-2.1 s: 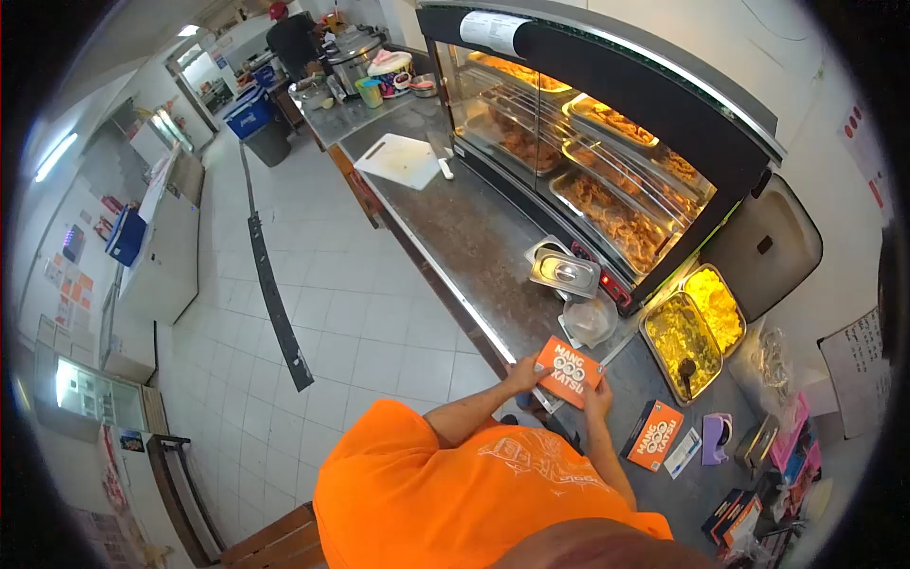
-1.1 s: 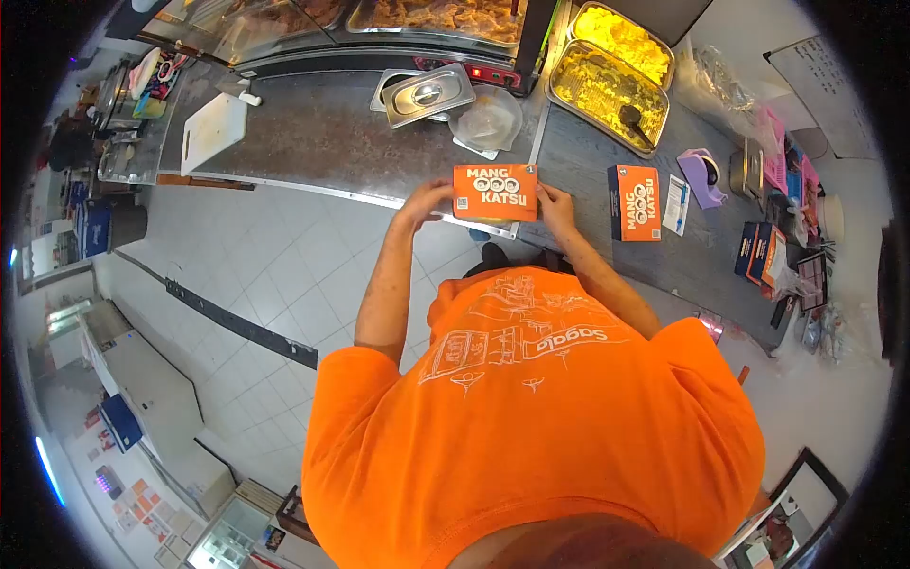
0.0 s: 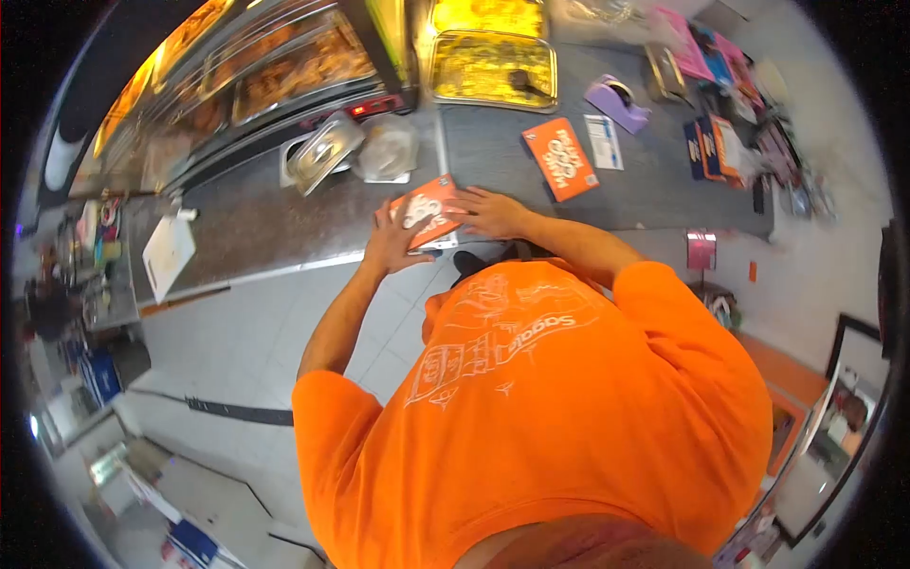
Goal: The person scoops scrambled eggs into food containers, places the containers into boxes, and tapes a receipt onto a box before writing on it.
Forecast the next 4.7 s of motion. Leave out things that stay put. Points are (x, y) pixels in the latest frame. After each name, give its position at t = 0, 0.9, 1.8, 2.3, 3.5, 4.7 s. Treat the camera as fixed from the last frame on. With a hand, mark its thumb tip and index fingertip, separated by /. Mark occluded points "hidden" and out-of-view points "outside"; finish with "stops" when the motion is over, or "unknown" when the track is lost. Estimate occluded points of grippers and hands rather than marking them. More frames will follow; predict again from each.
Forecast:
orange Mang Katsu food box: (428, 212) (610, 156) (592, 150) (580, 146) (586, 146) (576, 151)
white paper receipt: (603, 142) (603, 142) (603, 142) (603, 142) (603, 142) (550, 158)
left hand: (427, 250)/(430, 215) (617, 180)/(598, 143) (604, 166)/(579, 137) (601, 171)/(578, 137) (603, 164)/(572, 136) (579, 170)/(564, 142)
right hand: (470, 229)/(452, 212) (647, 131)/(644, 130) (627, 145)/(619, 153) (662, 133)/(666, 117) (596, 151)/(605, 160) (640, 121)/(648, 106)

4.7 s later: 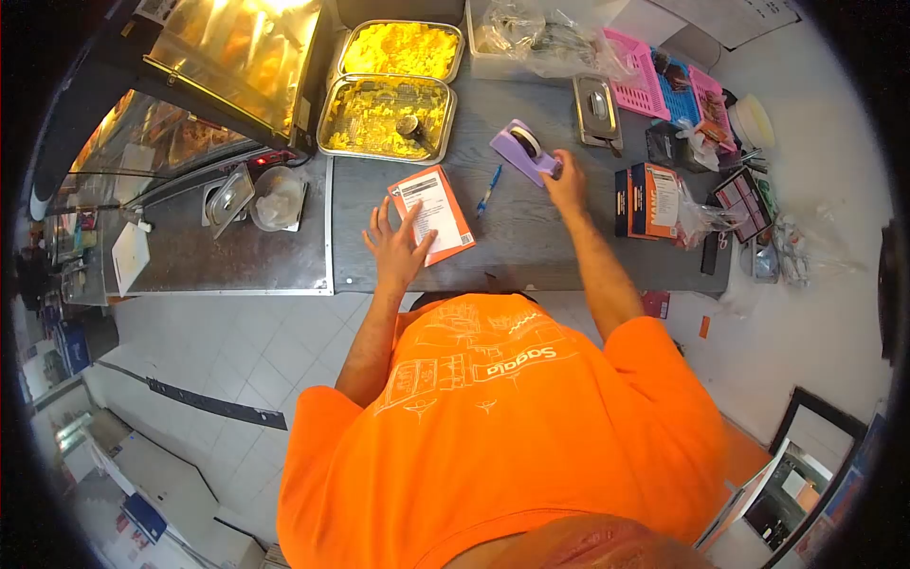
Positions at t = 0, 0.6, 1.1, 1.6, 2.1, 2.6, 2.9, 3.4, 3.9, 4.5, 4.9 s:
orange Mang Katsu food box: (432, 215) (431, 216) (429, 216) (430, 214) (430, 213) (430, 215) (430, 214) (431, 215) (532, 251) (596, 253) (596, 253)
white paper receipt: (432, 212) (431, 213) (431, 216) (429, 213) (427, 214) (426, 214) (427, 213) (430, 215) (539, 250) (624, 244) (624, 244)
purple tape dispenser: (525, 152) (518, 150) (518, 150) (506, 139) (518, 150) stops
left hand: (434, 235)/(419, 206) (437, 236)/(418, 210) (437, 235)/(418, 210) (437, 237)/(417, 210) (436, 246)/(420, 211) (432, 254)/(419, 211) (432, 254)/(419, 211) (411, 227)/(398, 201) (543, 247)/(547, 229) (664, 226)/(660, 193) (711, 156)/(709, 127)
right hand: (540, 172)/(555, 154) (539, 188)/(542, 188) (412, 178)/(431, 169) (485, 142)/(494, 130) (537, 162)/(534, 163) (480, 225)/(481, 233) (456, 250)/(476, 260) (488, 204)/(482, 204) (527, 268)/(512, 270) (712, 160)/(712, 156) (731, 153)/(733, 153)

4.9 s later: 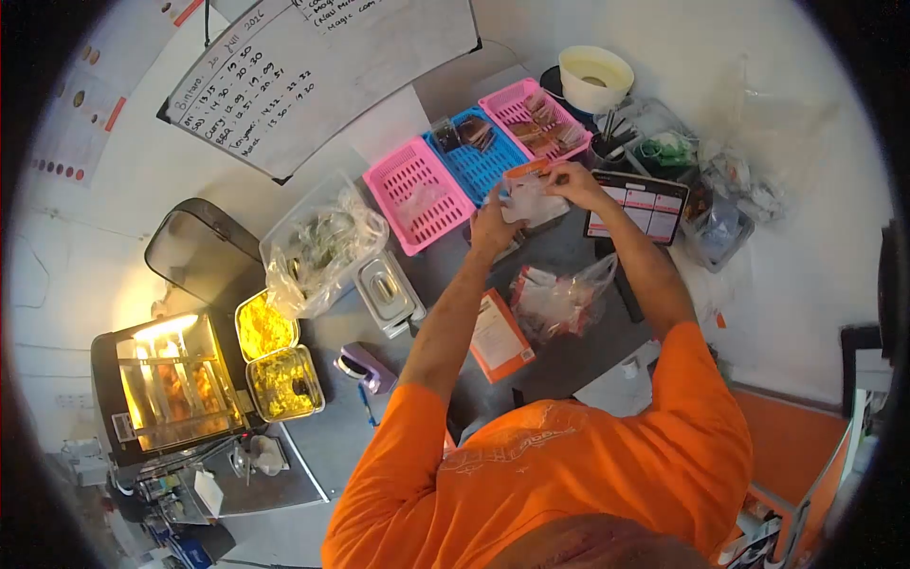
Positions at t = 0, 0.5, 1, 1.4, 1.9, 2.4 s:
orange Mang Katsu food box: (448, 444) (448, 444) (448, 444) (448, 444) (413, 441) (413, 451)
clear plastic bag: (530, 199) (526, 203) (593, 200) (414, 355) (391, 403) (402, 424)
left hand: (525, 221)/(501, 188) (515, 209)/(511, 194) (556, 213)/(542, 200) (407, 347)/(405, 330) (410, 446)/(401, 432) (402, 444)/(399, 438)
right hand: (548, 188)/(553, 183) (543, 201)/(546, 196) (618, 157)/(605, 153) (419, 370)/(403, 355) (396, 398)/(402, 390) (402, 422)/(404, 423)

